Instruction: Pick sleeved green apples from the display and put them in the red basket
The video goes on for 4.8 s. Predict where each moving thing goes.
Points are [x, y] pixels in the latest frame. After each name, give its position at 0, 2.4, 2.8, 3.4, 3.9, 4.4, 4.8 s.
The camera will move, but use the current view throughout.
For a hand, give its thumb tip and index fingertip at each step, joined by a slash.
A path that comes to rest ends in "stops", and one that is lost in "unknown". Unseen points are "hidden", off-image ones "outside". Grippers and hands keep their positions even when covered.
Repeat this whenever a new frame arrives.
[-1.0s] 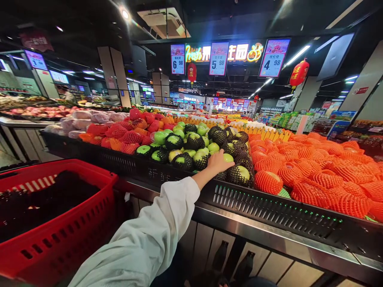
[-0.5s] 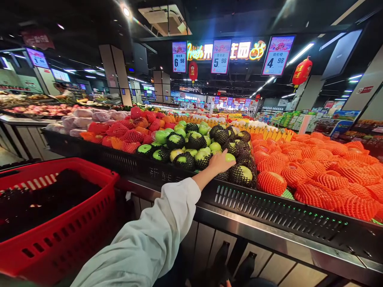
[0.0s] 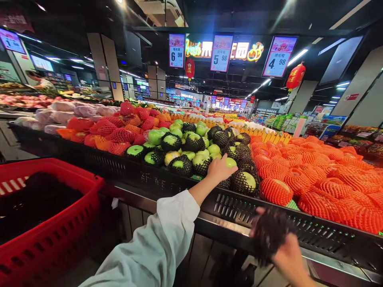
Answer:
green apple: [230, 164] [242, 145] [240, 143] [245, 151] [242, 150] [234, 141] [244, 148]
black foam net sleeve: [271, 234] [258, 151] [254, 148] [254, 151] [251, 149] [239, 139] [245, 148]
left hand: [236, 167]/[226, 154] [240, 154]/[246, 137] [240, 152]/[241, 135] [240, 158]/[255, 141] [249, 159]/[248, 144] [237, 136]/[234, 138] [249, 147]/[246, 144]
right hand: [254, 232]/[251, 221] [251, 149]/[253, 157] [246, 152]/[244, 150] [245, 154]/[245, 151] [243, 152]/[241, 150] [245, 144]/[241, 139] [248, 142]/[248, 141]

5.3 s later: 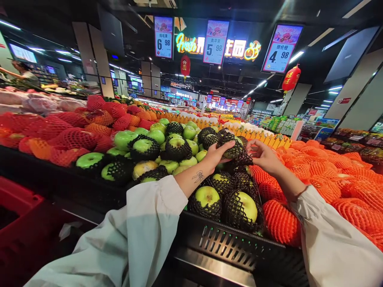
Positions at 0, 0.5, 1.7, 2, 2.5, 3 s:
green apple: [230, 148] [231, 147] [241, 159] [238, 164] [238, 163] [236, 160]
black foam net sleeve: [235, 149] [235, 147] [241, 159] [237, 164] [239, 162] [238, 161]
left hand: [236, 142]/[233, 144] [238, 143]/[226, 140] [229, 148]/[234, 147] [239, 158]/[238, 152] [246, 178]/[240, 150] [242, 177]/[236, 149]
right hand: [244, 160]/[248, 151] [242, 162]/[249, 151] [239, 168]/[239, 152] [236, 174]/[231, 152] [240, 172]/[233, 154] [256, 141]/[250, 141]

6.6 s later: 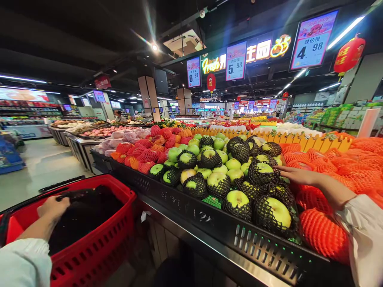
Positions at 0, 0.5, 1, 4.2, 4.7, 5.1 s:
bunch of black foam net sleeves: hidden hidden [220, 124] [249, 136] stops

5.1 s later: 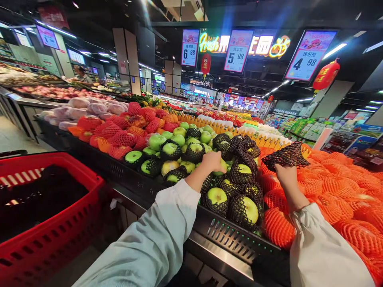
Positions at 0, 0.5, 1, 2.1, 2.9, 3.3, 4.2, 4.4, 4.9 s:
black foam net sleeve: [285, 157] [267, 163] [262, 167] [256, 162] [222, 139] [224, 155] hidden hidden [217, 174]
green apple: [220, 167] [236, 151] [247, 158] [245, 162] [211, 136] [221, 158] [217, 161] [217, 162] [217, 172]
left hand: [225, 173]/[220, 159] [230, 138]/[238, 150] [252, 164]/[247, 153] [248, 163]/[246, 158] [223, 139]/[204, 125] [223, 171]/[222, 153] [223, 186]/[222, 167] [225, 185]/[222, 166] [209, 161]/[206, 142]
right hand: [274, 164]/[275, 163] [258, 168]/[256, 161] [253, 173]/[250, 167] [255, 174]/[262, 164] [274, 156]/[270, 156] [274, 156]/[269, 157] [273, 156]/[268, 157] [271, 157]/[267, 158] [270, 163]/[271, 165]

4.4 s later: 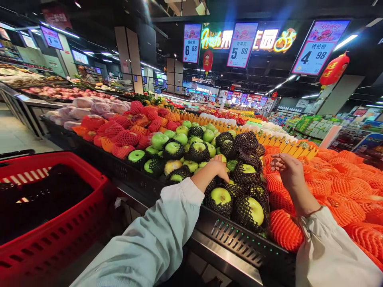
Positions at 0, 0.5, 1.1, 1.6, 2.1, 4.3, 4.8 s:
bunch of black foam net sleeves: [247, 145] [247, 145] [247, 145] [247, 145] [247, 145] hidden [275, 191]
green apple: [220, 161] [221, 172] stops
green apple in black net sleeve: [199, 151] [198, 145] [200, 144] [214, 137] stops
left hand: [229, 185]/[225, 165] [213, 160]/[210, 141] [209, 147]/[201, 135] [218, 145]/[216, 128] [217, 146]/[217, 126] [215, 161]/[214, 157] [213, 171]/[211, 161]
right hand: [278, 156]/[273, 157] [277, 163]/[278, 165] [276, 164]/[276, 165] stops

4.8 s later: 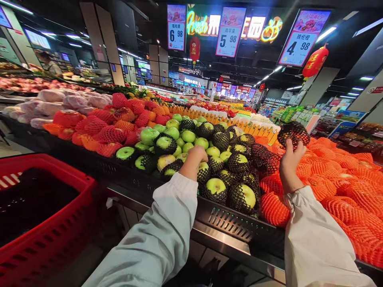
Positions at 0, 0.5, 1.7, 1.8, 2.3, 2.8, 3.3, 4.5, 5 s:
black foam net sleeve: [293, 135] [291, 137] [262, 143] [261, 142] [256, 146] [260, 147] [251, 137] [256, 133] [241, 135]
green apple: hidden hidden [241, 153] [247, 158] [245, 149] [243, 145] [238, 142] [241, 145] [235, 139]
left hand: [207, 163]/[204, 153] [208, 161]/[205, 149] [234, 147]/[249, 146] [242, 156]/[254, 152] [246, 149]/[245, 142] [247, 151]/[241, 139] [244, 152]/[237, 132] [242, 156]/[243, 138] [241, 150]/[227, 128]
right hand: [286, 142]/[294, 139] [285, 144]/[295, 138] [263, 154]/[259, 141] [261, 154]/[256, 143] [252, 157]/[247, 150] [255, 153]/[256, 145] [251, 153]/[253, 153] [259, 148]/[259, 149] [244, 158]/[245, 154]

